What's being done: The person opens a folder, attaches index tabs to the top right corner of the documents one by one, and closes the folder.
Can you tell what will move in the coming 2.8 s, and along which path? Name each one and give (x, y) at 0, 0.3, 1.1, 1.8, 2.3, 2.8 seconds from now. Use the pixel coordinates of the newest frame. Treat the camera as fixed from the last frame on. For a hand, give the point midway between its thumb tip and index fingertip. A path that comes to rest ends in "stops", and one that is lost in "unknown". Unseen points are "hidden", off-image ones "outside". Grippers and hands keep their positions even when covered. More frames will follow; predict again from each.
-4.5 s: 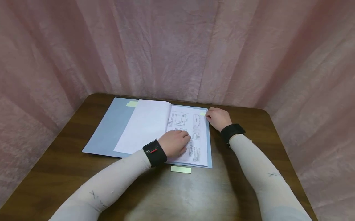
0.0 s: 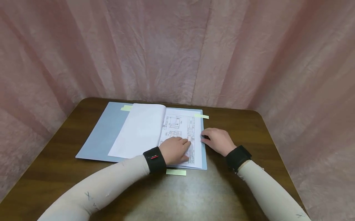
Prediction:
left hand: (188, 150) (186, 158) (184, 161) (184, 159) (183, 156) (181, 152)
right hand: (200, 138) (200, 147) (200, 162) stops

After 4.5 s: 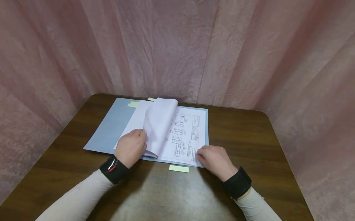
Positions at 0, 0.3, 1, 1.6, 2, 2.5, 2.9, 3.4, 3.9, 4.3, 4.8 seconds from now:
light green index tab: (151, 99) (145, 100) (137, 98) (144, 101) (142, 102) hidden hidden hidden hidden hidden hidden
white technical drawing page: (159, 126) (156, 126) (152, 127) (153, 126) (148, 124) (146, 125) stops
left hand: (142, 139) (138, 139) (135, 141) (140, 136) (159, 141) (167, 143) (165, 143) (164, 143) (169, 146) (178, 160) (178, 169)

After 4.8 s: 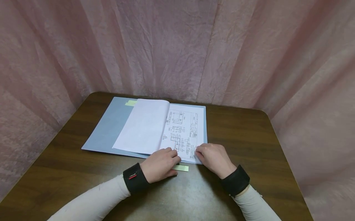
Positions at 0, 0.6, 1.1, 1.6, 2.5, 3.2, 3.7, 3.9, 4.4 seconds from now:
pad of light green index tabs: (180, 168) (181, 168) (182, 169) (184, 166) (185, 145) stops
left hand: (177, 168) (176, 168) (176, 168) (178, 165) (180, 146) (182, 146) stops
right hand: (195, 154) (195, 154) (195, 154) (195, 154) (192, 144) (189, 146) stops

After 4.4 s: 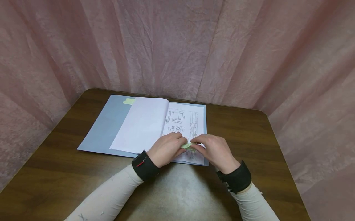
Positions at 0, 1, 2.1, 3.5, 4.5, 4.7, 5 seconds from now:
pad of light green index tabs: (187, 145) (187, 145) (189, 142) (189, 145) (185, 149) (182, 150) (179, 153)
left hand: (184, 148) (185, 148) (187, 144) (187, 146) (184, 145) (180, 147) (176, 153)
right hand: (190, 145) (190, 146) (190, 143) (191, 143) (190, 142) (192, 140) (194, 138)

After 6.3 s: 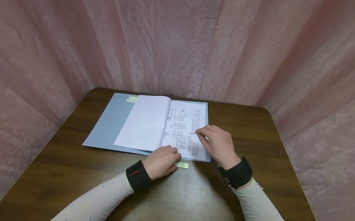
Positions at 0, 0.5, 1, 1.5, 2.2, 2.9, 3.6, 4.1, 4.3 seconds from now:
light green index tab: (193, 133) (194, 134) (200, 133) (203, 126) (204, 113) (204, 109) stops
left hand: (177, 164) (177, 147) stops
right hand: (195, 135) (197, 135) (203, 135) (205, 126) (205, 112) (206, 107) (204, 108) stops

